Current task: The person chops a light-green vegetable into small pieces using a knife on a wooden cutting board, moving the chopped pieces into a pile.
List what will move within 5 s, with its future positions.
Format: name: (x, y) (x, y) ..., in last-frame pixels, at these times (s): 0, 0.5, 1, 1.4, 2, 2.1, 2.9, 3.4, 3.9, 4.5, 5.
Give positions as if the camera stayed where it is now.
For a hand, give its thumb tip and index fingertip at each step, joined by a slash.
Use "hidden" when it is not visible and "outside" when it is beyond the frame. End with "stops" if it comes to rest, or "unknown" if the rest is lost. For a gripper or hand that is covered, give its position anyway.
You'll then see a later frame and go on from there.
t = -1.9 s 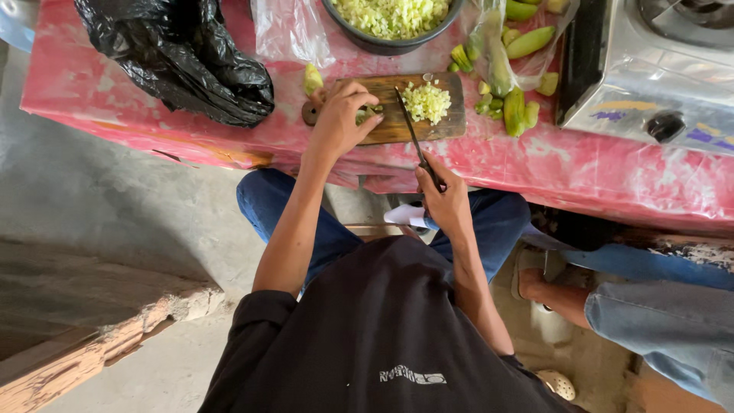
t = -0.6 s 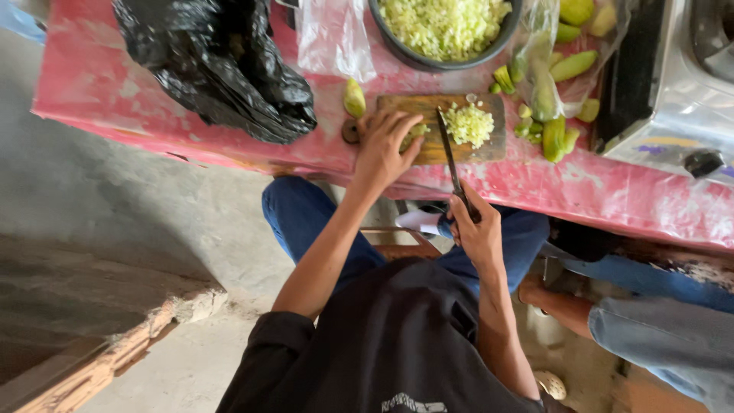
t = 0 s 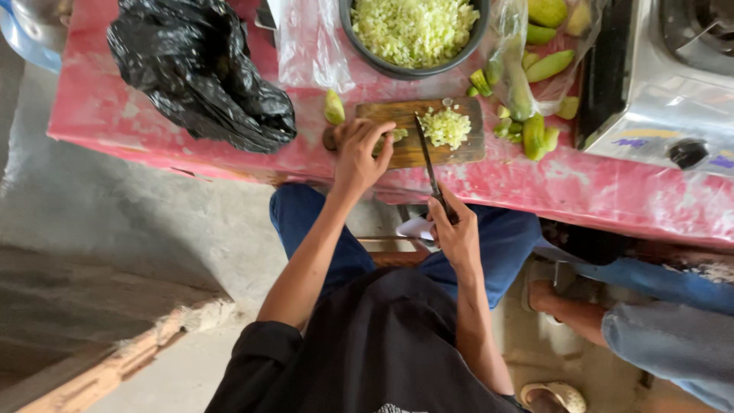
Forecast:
left hand: (391, 138)/(392, 125) (393, 135)/(398, 122) (402, 129)/(400, 123) (405, 131)/(404, 121) (408, 132)/(400, 126) (406, 130)/(401, 126) (408, 130)/(407, 124) stops

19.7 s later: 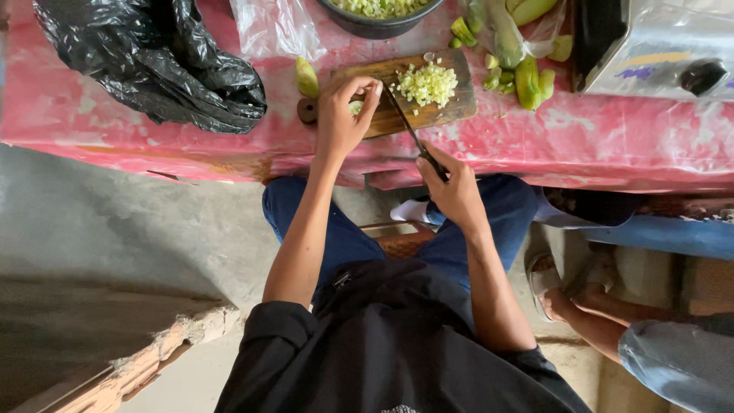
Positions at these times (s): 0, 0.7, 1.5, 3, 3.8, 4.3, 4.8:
black-handled knife: (414, 135) (429, 135) (416, 142) (415, 136) (418, 131) (407, 132) (409, 133)
bunch of light-green vegetable strips: (357, 108) (366, 118) stops
left hand: (378, 87)/(374, 84) (377, 120)/(372, 107) (381, 106)/(378, 101) stops
right hand: (420, 163)/(425, 144) (435, 166)/(439, 147) (422, 177)/(427, 151) (422, 170)/(426, 144) (423, 163)/(427, 139) (413, 161)/(419, 138) (418, 166)/(421, 143)

